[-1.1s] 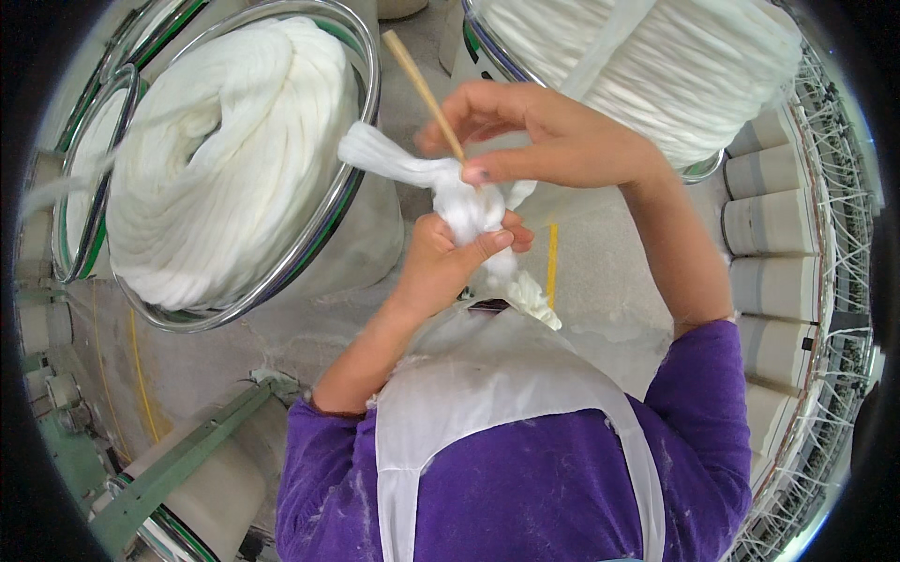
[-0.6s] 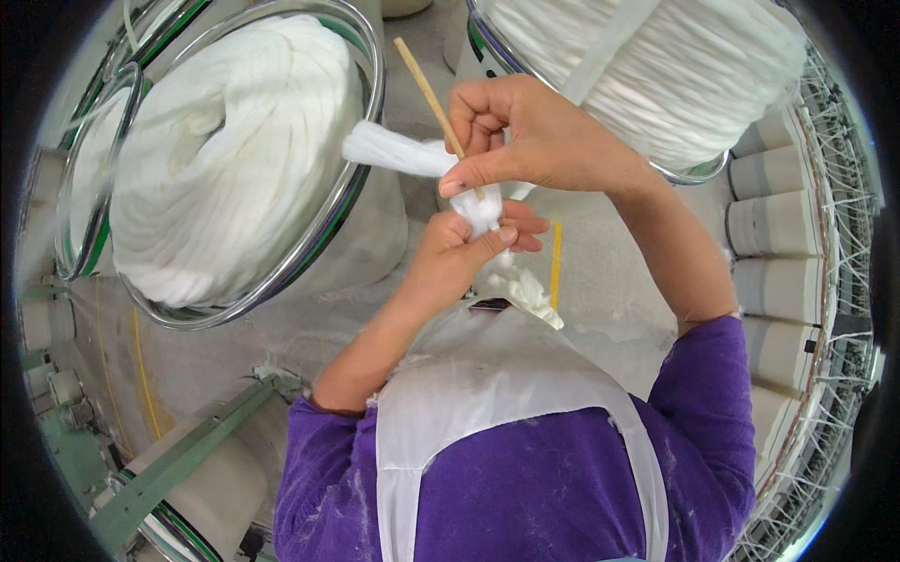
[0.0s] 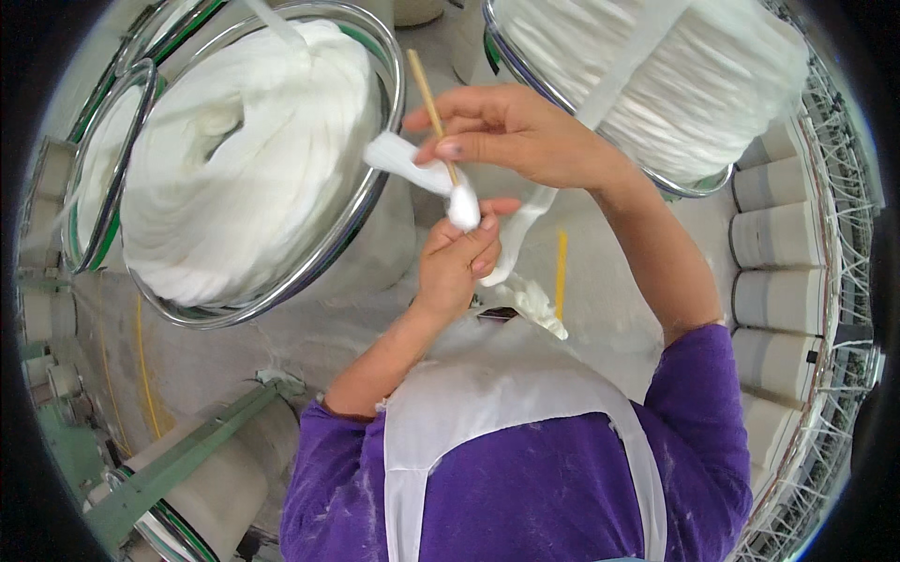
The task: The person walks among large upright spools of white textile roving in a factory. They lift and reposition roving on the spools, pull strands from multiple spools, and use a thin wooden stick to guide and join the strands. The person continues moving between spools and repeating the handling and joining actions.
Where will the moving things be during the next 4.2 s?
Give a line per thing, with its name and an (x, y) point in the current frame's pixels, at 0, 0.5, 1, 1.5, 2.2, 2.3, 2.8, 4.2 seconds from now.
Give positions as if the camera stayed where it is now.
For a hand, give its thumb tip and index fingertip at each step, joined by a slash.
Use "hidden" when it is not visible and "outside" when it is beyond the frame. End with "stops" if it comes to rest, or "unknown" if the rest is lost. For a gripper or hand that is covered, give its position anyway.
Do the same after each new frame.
thin wooden stick: (436, 124) (420, 112) (514, 284) hidden hidden hidden hidden hidden
white roving strand: (465, 211) (445, 198) (459, 272) (513, 235) stops
green-rimmed can of level coiled roving: hidden hidden outside outside outside (410, 557) (357, 548) (350, 493)
left hand: (497, 222)/(516, 205) (482, 197)/(501, 200) (466, 329)/(449, 311) outside outside outside outside outside
right hand: (442, 158)/(438, 149) (404, 138)/(422, 132) (542, 234)/(502, 222) outside outside outside outside (442, 515)/(427, 499)

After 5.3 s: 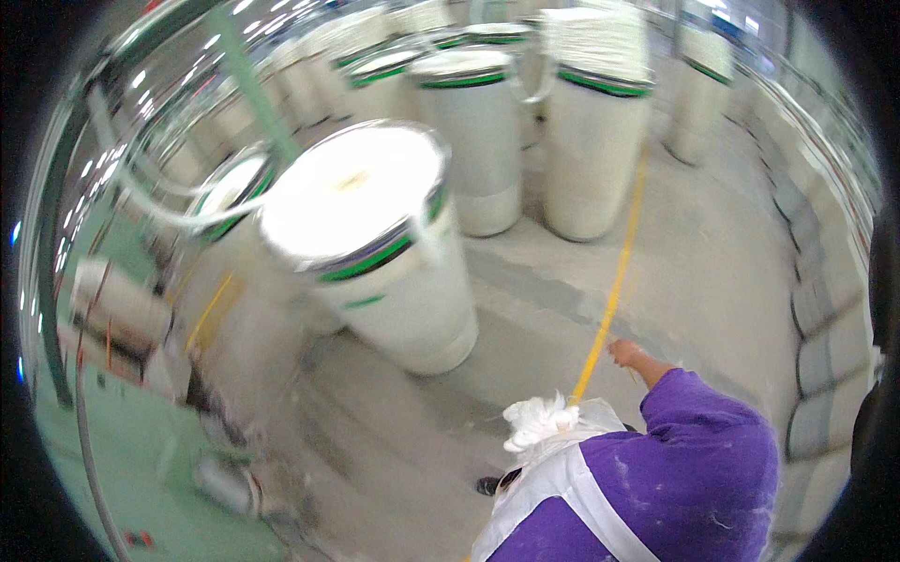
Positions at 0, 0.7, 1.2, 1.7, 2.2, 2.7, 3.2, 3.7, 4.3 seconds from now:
green-rimmed can heaped with roving: (699, 96) (699, 96) (699, 96) (699, 96) (699, 96) (700, 92) (695, 97) (703, 101) (711, 114)
left hand: (430, 509)/(432, 511) (587, 329)/(578, 332) (648, 251)/(646, 251) (693, 201)/(688, 204) (678, 176)/(675, 179) (694, 175)/(692, 176) unknown
right hand: (607, 353)/(606, 356) (729, 343)/(720, 351) (747, 360)/(738, 365) (764, 242)/(761, 246) (734, 123)/(732, 129) (710, 73)/(710, 76) (697, 71)/(700, 74) (718, 85)/(720, 88) (726, 95)/(727, 96)

